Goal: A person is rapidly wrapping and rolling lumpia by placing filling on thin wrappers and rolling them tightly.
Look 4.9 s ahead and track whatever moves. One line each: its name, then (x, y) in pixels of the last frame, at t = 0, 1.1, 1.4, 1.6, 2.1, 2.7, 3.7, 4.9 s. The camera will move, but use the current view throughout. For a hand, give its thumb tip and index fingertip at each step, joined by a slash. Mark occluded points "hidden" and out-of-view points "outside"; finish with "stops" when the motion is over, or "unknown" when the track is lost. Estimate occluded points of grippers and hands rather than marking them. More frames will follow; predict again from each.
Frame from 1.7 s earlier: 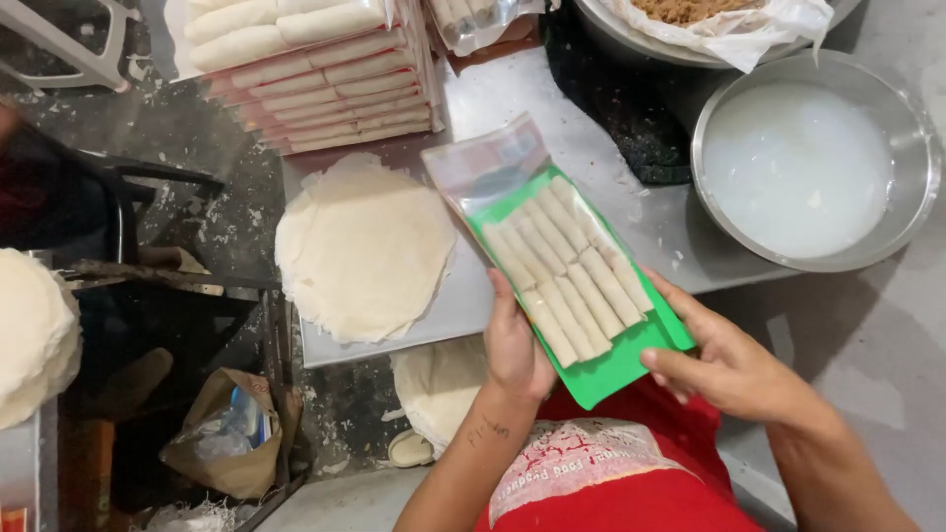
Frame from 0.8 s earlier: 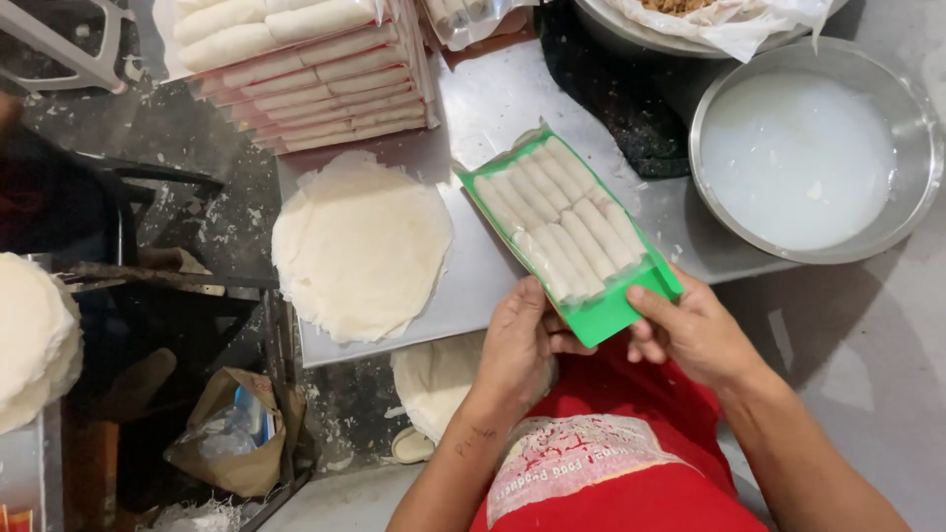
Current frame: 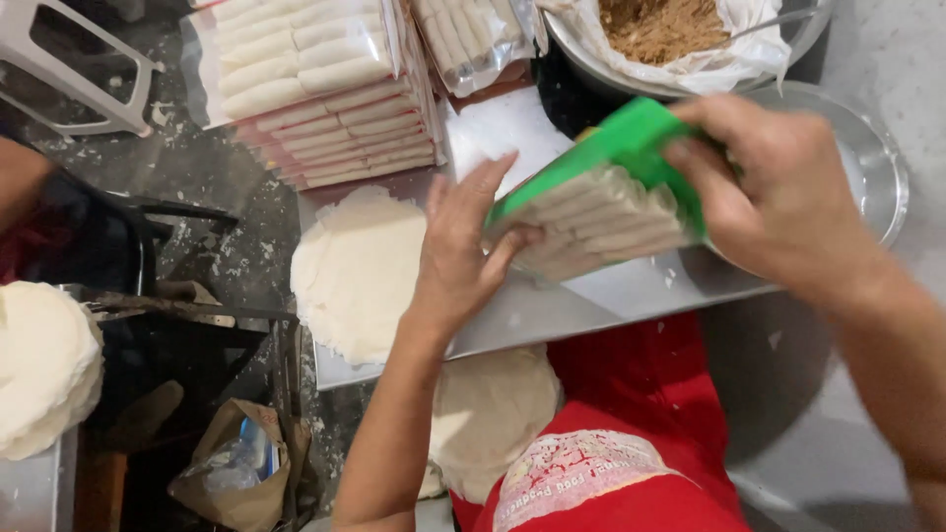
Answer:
green plastic sheet: (599, 166) (802, 268) (827, 281) (771, 338) (711, 359) (580, 161) (524, 185) (521, 136)
clear bag of lumpia rolls: (594, 225) (526, 166) (482, 29) outside (469, 7) (473, 58) stops
left hand: (532, 232)/(512, 160) (495, 102)/(517, 108) outside (475, 6)/(471, 2) (481, 56)/(480, 57) (505, 170)/(512, 169) (431, 345)/(440, 357) (314, 319)/(296, 312)

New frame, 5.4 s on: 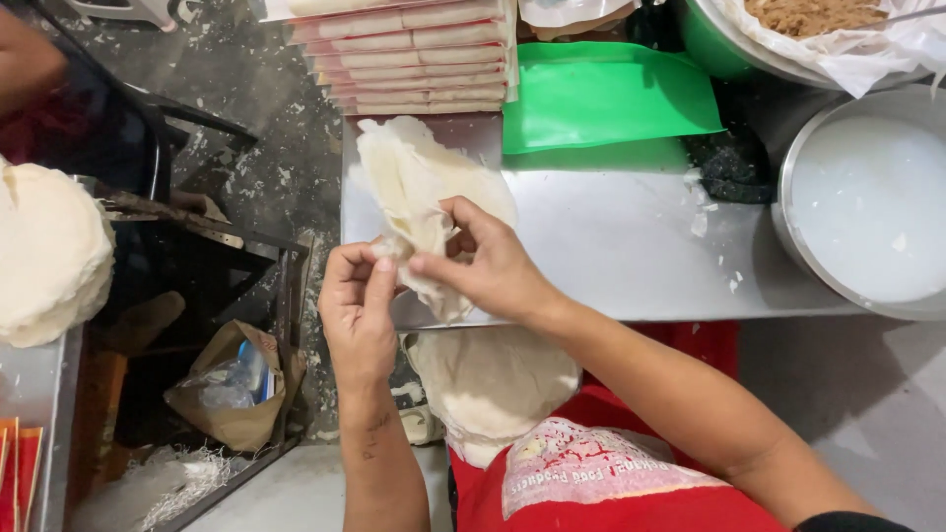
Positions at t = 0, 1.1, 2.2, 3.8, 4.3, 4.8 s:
stack of round wrappers: (429, 214) (410, 240) stops
thin lumpia wrapper: (414, 192) (510, 208) (596, 253) stops
left hand: (378, 257)/(381, 259) (418, 246)/(379, 216) (586, 319)/(591, 328) (574, 320)/(575, 324) (576, 320)/(576, 322) (574, 313)/(577, 316)
right hand: (409, 270)/(418, 223) (517, 190)/(501, 156) (778, 247)/(800, 195) unknown

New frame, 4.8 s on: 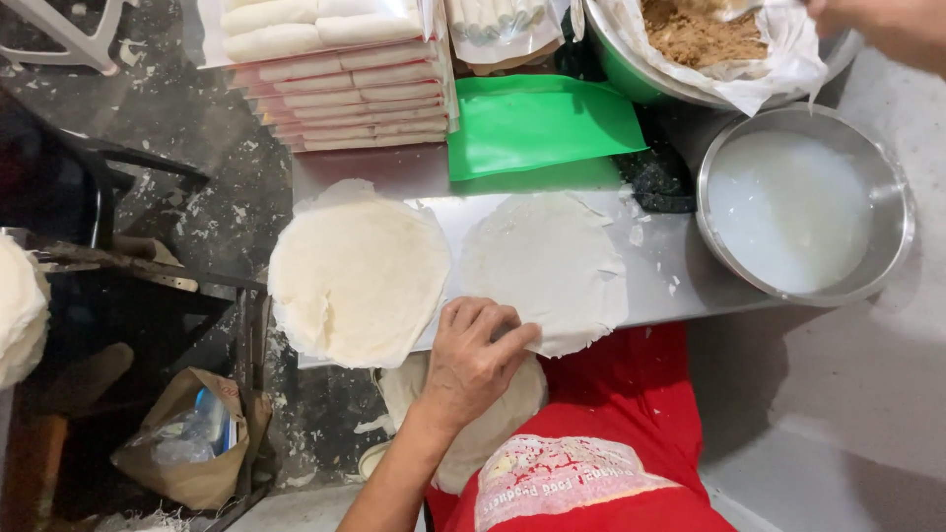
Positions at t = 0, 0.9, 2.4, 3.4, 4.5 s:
thin lumpia wrapper: (545, 272) (545, 272) (545, 272) (542, 241) (546, 246)
metal fork: hidden (573, 305) (722, 83) (790, 39) (790, 39)
left hand: (529, 330)/(532, 332) (528, 329)/(532, 334) (531, 331)/(531, 337) (544, 289)/(546, 271) (542, 275)/(574, 265)

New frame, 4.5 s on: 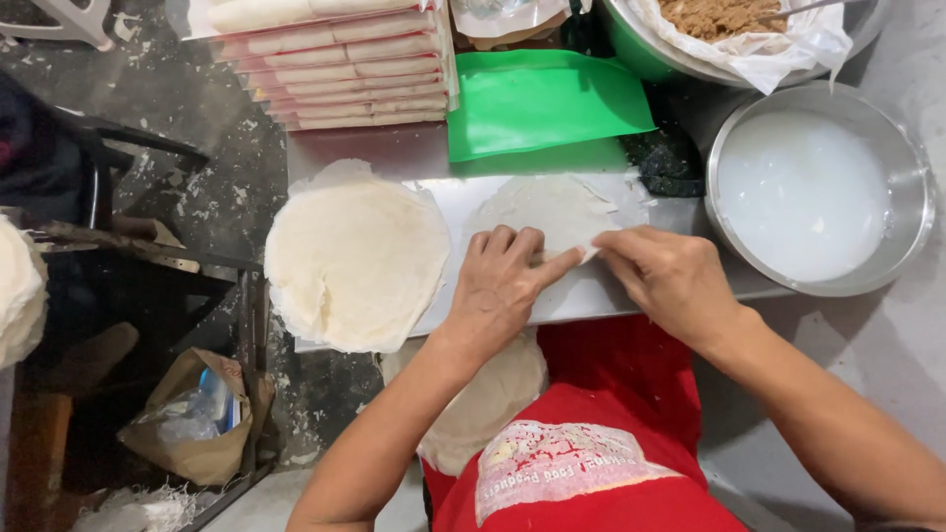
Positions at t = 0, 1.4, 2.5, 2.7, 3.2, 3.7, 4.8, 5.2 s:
thin lumpia wrapper: (547, 229) (539, 236) (539, 199) (540, 197) (541, 175) (522, 138) (497, 59) (497, 59)
left hand: (543, 260)/(576, 249) (522, 258)/(521, 248) (505, 198)/(510, 204) (508, 198)/(511, 203) (519, 186)/(514, 174) (493, 172)/(485, 139) (311, 271)/(277, 231) (323, 269)/(280, 227)
right hand: (605, 250)/(587, 246) (552, 242)/(551, 245) (572, 199)/(567, 207) (569, 193)/(565, 201) (548, 195)/(561, 172) (549, 142)/(553, 134) (404, 237)/(396, 203) (390, 280)/(387, 270)

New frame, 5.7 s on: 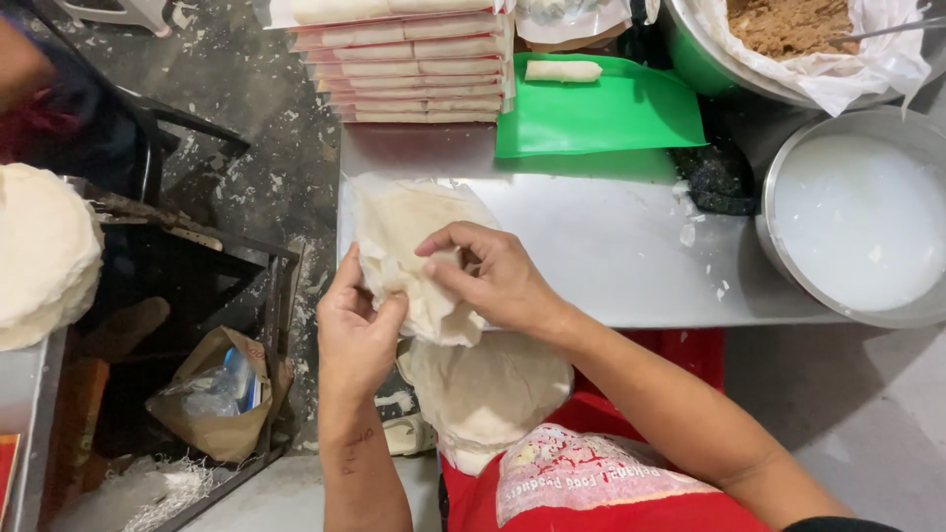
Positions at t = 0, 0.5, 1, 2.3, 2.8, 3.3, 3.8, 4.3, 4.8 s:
stack of round wrappers: (421, 259) (426, 262) (431, 270) (448, 243) (413, 251) (398, 244) stops
thin lumpia wrapper: hidden hidden (413, 245) (471, 187) (583, 209) (610, 222) (588, 245) (603, 261) (588, 258)
left hand: (410, 296)/(379, 229) (414, 291)/(356, 228) (400, 297)/(400, 253) (375, 214)/(384, 229) (338, 214)/(333, 236) (379, 237)/(293, 180) (570, 334)/(555, 288) (602, 350)/(581, 296) (578, 339)/(574, 320)
right hand: (433, 269)/(425, 255) (423, 263)/(414, 260) (408, 288)/(393, 255) (524, 178)/(521, 173) (655, 147)/(649, 150) (619, 158)/(612, 144) (648, 235)/(665, 180) (766, 250)/(794, 218) (540, 269)/(564, 210)

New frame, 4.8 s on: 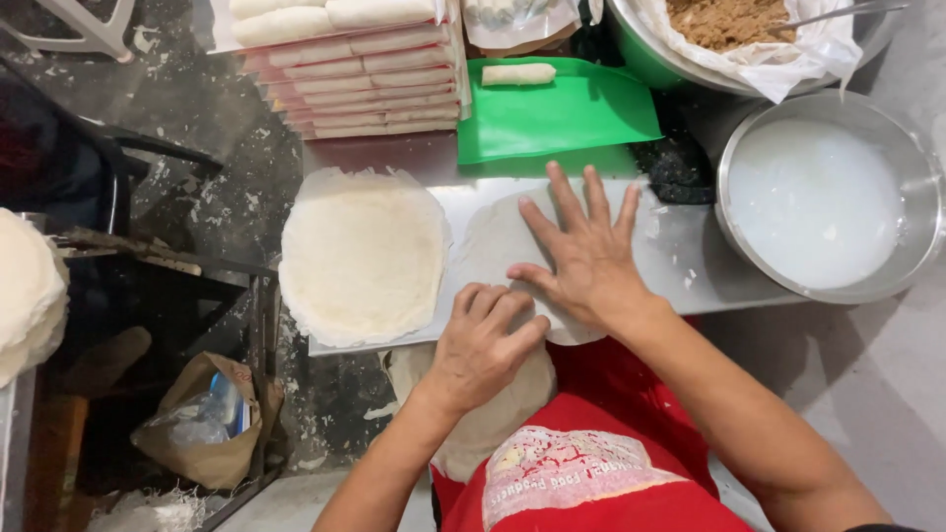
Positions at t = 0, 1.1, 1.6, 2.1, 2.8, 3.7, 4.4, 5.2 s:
metal fork: (831, 15) hidden hidden hidden hidden (629, 229) (578, 296) (580, 268)
left hand: (550, 339)/(545, 321) (542, 318)/(542, 330) (554, 327)/(549, 325) (554, 327)/(550, 325) (551, 327)/(545, 325) (538, 312)/(547, 323) (536, 325)/(532, 328) (535, 325)/(530, 328)
right hand: (508, 273)/(529, 213) (831, 13)/(808, 13) unknown

